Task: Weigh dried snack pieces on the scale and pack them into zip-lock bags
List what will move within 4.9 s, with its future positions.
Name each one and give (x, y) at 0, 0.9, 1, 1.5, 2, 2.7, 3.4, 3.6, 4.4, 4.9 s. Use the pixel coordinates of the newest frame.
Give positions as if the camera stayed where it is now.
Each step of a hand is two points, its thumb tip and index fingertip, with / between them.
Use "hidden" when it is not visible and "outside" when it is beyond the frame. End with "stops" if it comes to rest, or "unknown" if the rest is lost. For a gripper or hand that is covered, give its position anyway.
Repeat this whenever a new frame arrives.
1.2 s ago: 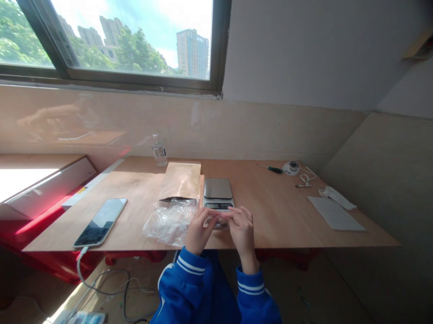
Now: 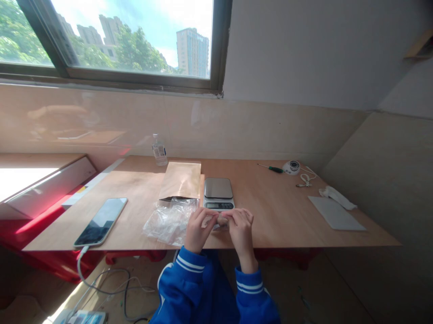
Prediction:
clear zip-lock bag: (220, 221) (218, 221) (218, 221) (217, 222) (216, 223) (263, 212) (253, 191) stops
left hand: (215, 216)/(216, 216) (207, 214)/(210, 213) (206, 214)/(209, 213) (201, 212)/(204, 210) (192, 207)/(200, 214) (186, 205)/(194, 207) (182, 212)/(186, 206) (169, 199)/(169, 190) (171, 184)/(172, 183) (172, 187)/(172, 188)
right hand: (226, 213)/(223, 217) (229, 213)/(225, 217) (231, 213)/(226, 218) (233, 214)/(229, 218) (236, 214)/(233, 217) (284, 198)/(282, 199) (251, 191)/(260, 187) (235, 193)/(241, 186) (184, 208)/(176, 208) (181, 192)/(180, 190)

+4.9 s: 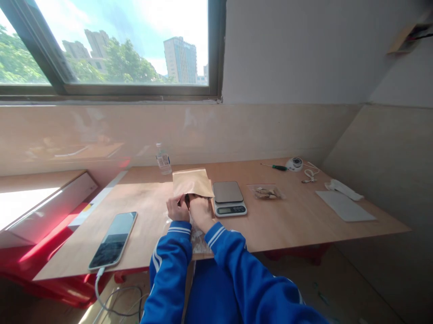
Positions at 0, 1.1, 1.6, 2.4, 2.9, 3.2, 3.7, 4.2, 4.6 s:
dried brown snack piece: hidden hidden (210, 198) (227, 186) stops
dried brown snack piece: hidden hidden (205, 226) (203, 228) (219, 205) (228, 193) stops
right hand: (192, 200)/(190, 198) (188, 205)/(188, 203) (207, 201)/(209, 202) (210, 221)/(205, 215) (218, 207)/(214, 204) (226, 192)/(223, 186) (192, 210)/(190, 206) (215, 204)/(209, 198) (231, 197)/(226, 198)

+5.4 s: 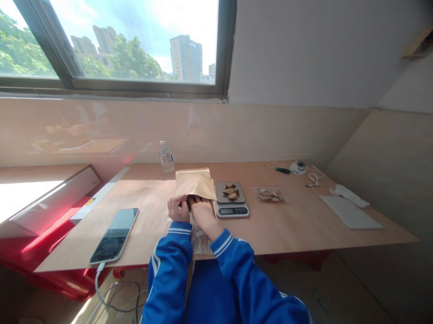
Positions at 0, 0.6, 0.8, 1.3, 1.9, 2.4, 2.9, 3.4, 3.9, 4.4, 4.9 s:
right hand: (194, 207)/(191, 202) (196, 206)/(191, 202) (195, 206)/(190, 202) (198, 210)/(188, 202) (227, 203)/(222, 195) (222, 204)/(214, 200) (190, 208)/(189, 206) (194, 207)/(192, 204) (205, 212)/(198, 209) (246, 200)/(242, 197) (226, 209)/(218, 205)

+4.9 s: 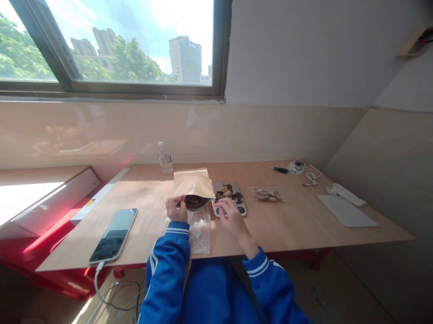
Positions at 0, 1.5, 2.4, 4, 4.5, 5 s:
clear zip-lock bag: hidden (199, 230) (212, 232) (212, 217) stops
left hand: (182, 197)/(183, 197) (178, 202)/(180, 196) (217, 223)/(214, 215) (202, 205)/(205, 211) stops
right hand: (222, 208)/(215, 204) (212, 220)/(212, 211) (219, 215)/(212, 209) (245, 181)/(241, 182) (226, 202)/(220, 197) (225, 199)/(219, 198)

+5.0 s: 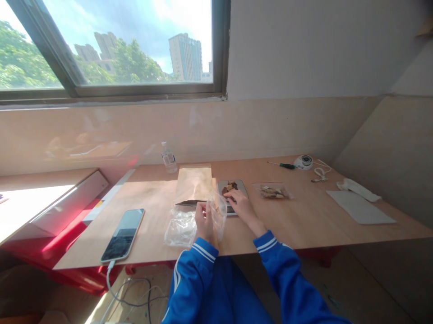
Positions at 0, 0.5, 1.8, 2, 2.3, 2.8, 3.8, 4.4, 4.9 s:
clear zip-lock bag: (217, 218) hidden (220, 218) (220, 218) (219, 220) (220, 221) (219, 218) (218, 206) (231, 222)
right hand: (230, 198)/(224, 197) (222, 199)/(216, 198) (229, 193)/(230, 185) (231, 187)/(232, 182) (233, 185)/(224, 189) (221, 195)/(218, 198) (231, 199)/(228, 199) (235, 202)/(228, 203) (247, 213)/(245, 216)

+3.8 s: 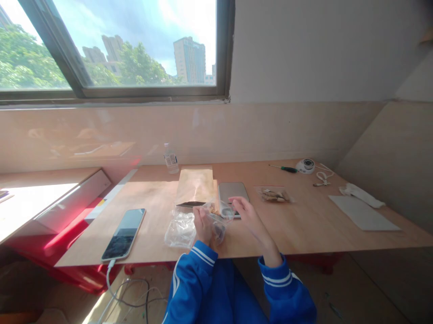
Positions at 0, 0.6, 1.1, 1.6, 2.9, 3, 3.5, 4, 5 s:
clear zip-lock bag: (220, 220) (219, 208) (232, 225) (237, 224) (238, 224) (237, 224) (237, 226) (235, 228) (237, 230)
left hand: (200, 207)/(205, 213) (208, 210)/(208, 208) (211, 213)/(209, 213) (214, 216)/(211, 213) (218, 220)/(216, 217) (218, 220)/(215, 218) (219, 220)/(218, 218) (216, 222)/(215, 221) (229, 224)/(229, 222)
right hand: (232, 201)/(229, 201) (236, 204)/(229, 205) (248, 216)/(245, 219) (258, 215)/(253, 212) (256, 217)/(253, 215) (257, 216)/(254, 216) (253, 218)/(251, 217) (253, 219)/(250, 219) (244, 223)/(242, 222)

